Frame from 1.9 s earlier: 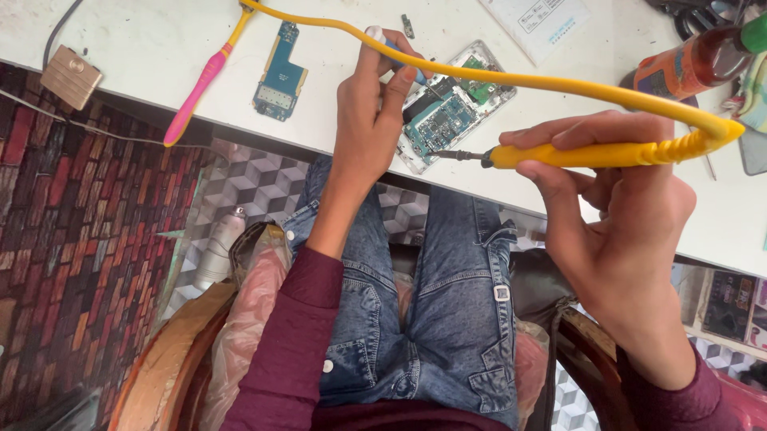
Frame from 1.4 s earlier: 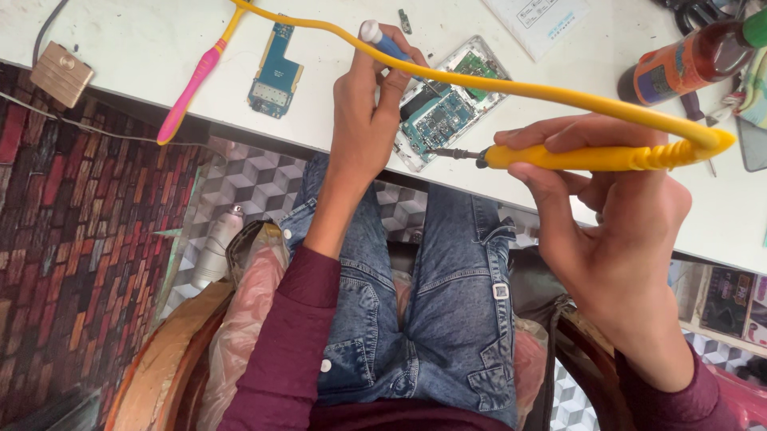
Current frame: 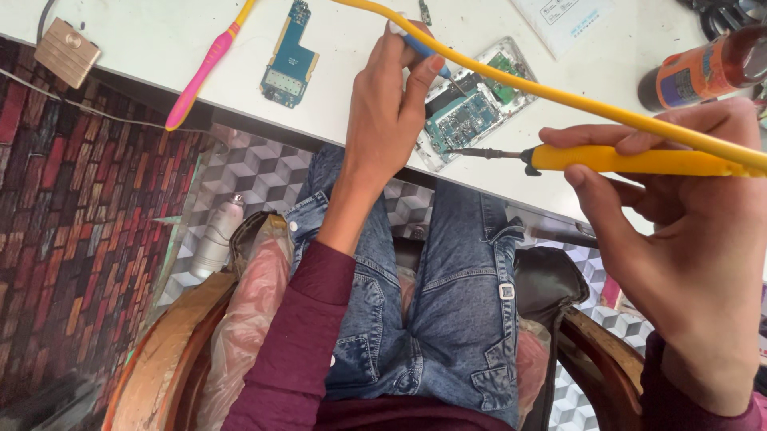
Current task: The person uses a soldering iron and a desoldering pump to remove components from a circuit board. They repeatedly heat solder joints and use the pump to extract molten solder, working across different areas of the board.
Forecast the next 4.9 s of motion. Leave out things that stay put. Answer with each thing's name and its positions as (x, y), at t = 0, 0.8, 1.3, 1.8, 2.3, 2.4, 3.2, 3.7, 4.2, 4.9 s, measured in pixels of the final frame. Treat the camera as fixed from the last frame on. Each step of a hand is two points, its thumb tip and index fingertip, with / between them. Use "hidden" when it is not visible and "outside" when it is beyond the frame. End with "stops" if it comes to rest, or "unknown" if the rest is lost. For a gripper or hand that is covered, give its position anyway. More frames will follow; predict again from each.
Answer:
yellow soldering iron: (623, 160) (616, 169) (615, 165) (615, 164) (612, 161) (611, 162) (614, 155) (610, 162) stops
blue screwdriver with white cap: (424, 50) (426, 54) (427, 52) (428, 50) (426, 50) (426, 50) (426, 51) (429, 54) (434, 57) (454, 66)
left hand: (435, 57)/(426, 29) (434, 58)/(428, 31) (439, 57)/(429, 23) (440, 58)/(428, 39) (439, 56)/(427, 30) (440, 56)/(427, 30) (438, 55)/(428, 38) (442, 56)/(431, 40) (452, 68)/(437, 48) (468, 84)/(462, 60)

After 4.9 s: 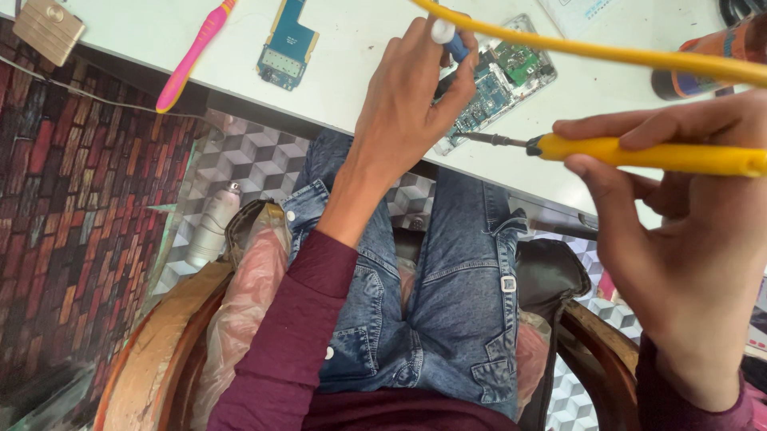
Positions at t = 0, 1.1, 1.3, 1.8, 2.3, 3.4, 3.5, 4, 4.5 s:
yellow soldering iron: (623, 152) (630, 146) (628, 151) (634, 136) (630, 134) (629, 133) (626, 133) (621, 140) (614, 147)
blue screwdriver with white cap: (458, 49) (451, 45) (452, 44) (441, 41) (428, 36) (426, 42) (426, 42) (429, 41) (423, 39)
left hand: (473, 68)/(467, 43) (471, 58)/(461, 45) (469, 59)/(459, 46) (460, 55)/(448, 49) (448, 43)/(434, 19) (447, 51)/(423, 8) (448, 53)/(422, 8) (449, 50)/(428, 12) (442, 50)/(417, 4)
right hand: (587, 157)/(653, 131) (588, 149)/(648, 123) (584, 154)/(641, 137) (594, 134)/(652, 115) (598, 136)/(647, 117) (601, 134)/(636, 123) (601, 135)/(636, 120) (592, 140)/(628, 122) (583, 153)/(626, 126)

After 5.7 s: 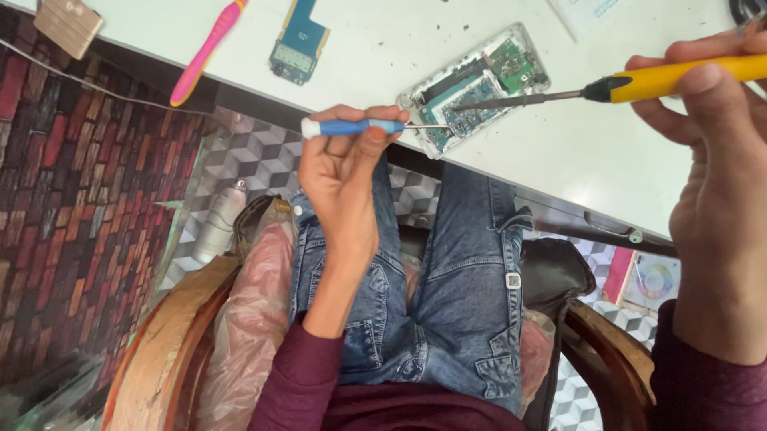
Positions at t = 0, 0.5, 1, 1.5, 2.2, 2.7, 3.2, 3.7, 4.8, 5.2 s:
yellow soldering iron: (681, 78) (674, 83) (667, 84) (672, 82) (667, 82) (666, 85) (674, 88) (678, 85) (689, 82) (695, 82)
blue screwdriver with white cap: (372, 127) (360, 135) (358, 135) (359, 135) (359, 134) (371, 140) (366, 142) (395, 162) (407, 144) (440, 152)
left hand: (376, 126)/(362, 114) (376, 136)/(355, 126) (373, 135)/(352, 123) (375, 135)/(353, 125) (376, 135)/(353, 126) (388, 140)/(365, 132) (383, 141)/(358, 136) (415, 153)/(390, 171) (407, 160)/(404, 139) (433, 165)/(427, 151)
right hand: (708, 78)/(715, 52) (698, 85)/(714, 59) (698, 93)/(713, 59) (701, 88)/(706, 61) (700, 94)/(718, 57) (696, 92)/(699, 65) (703, 89)/(686, 70) (715, 97)/(684, 76) (728, 100)/(690, 81) (737, 103)/(700, 89)

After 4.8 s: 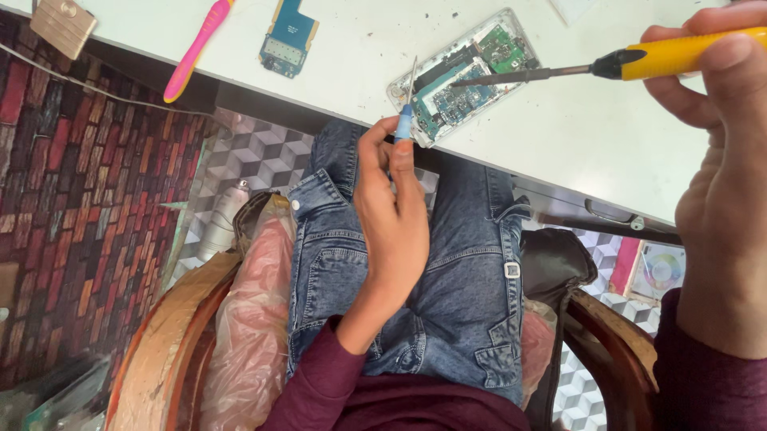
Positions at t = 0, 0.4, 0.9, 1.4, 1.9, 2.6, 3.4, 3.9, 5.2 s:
yellow soldering iron: (690, 54) (696, 53) (691, 51) (681, 54) (680, 54) (658, 50) (627, 50) (614, 56) hidden
blue screwdriver with white cap: (404, 129) (437, 137) (438, 140) (437, 142) (430, 150) (423, 155) (430, 155) (432, 155) (397, 139)
left hand: (404, 146)/(401, 124) (430, 150)/(425, 136) (435, 158)/(431, 140) (432, 158)/(432, 142) (417, 155)/(428, 140) (394, 148)/(425, 137) (398, 152)/(440, 142) (400, 154)/(444, 142) (393, 154)/(402, 129)
right hand: (731, 70)/(692, 53) (740, 73)/(702, 61) (736, 75)/(694, 62) (721, 78)/(686, 64) (726, 76)/(685, 67) (705, 70)/(672, 57) (654, 64)/(674, 47) (640, 62)/(667, 46) unknown

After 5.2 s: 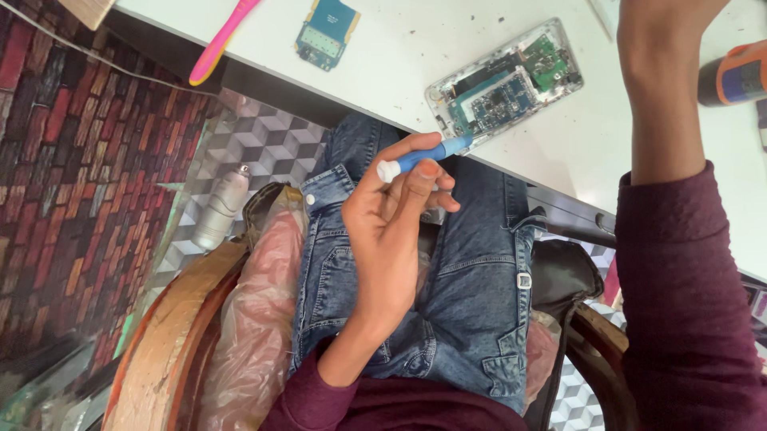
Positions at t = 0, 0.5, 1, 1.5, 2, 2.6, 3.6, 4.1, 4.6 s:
yellow soldering iron: hidden hidden (617, 8) (659, 48) (653, 46) (669, 53) (673, 54) (676, 55) (684, 68)
blue screwdriver with white cap: (433, 153) (412, 149) (385, 148) (430, 92) (426, 90) (427, 92) (414, 96) (463, 65) (451, 54)
left hand: (428, 169)/(437, 143) (400, 161)/(410, 136) (380, 158)/(389, 132) (422, 90)/(434, 83) (415, 85)/(426, 75) (412, 87)/(426, 82) (407, 85)/(424, 85) (464, 60)/(468, 66) (446, 43)/(452, 61)

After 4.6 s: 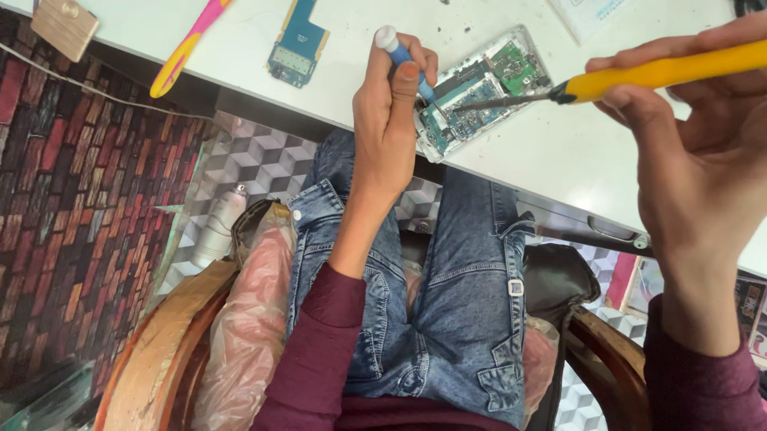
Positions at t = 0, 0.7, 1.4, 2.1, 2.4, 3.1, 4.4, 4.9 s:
yellow soldering iron: (629, 79) hidden hidden outside outside (602, 20) (631, 59) (621, 63)
left hand: (405, 66)/(418, 80) (400, 47)/(416, 61) (397, 45)/(414, 63) (399, 49)/(416, 69) (399, 51)/(416, 69) (401, 58)/(415, 71) stops
right hand: (634, 104)/(680, 72) outside outside outside outside (633, 27)/outside (641, 73)/(703, 27) (631, 78)/(690, 34)

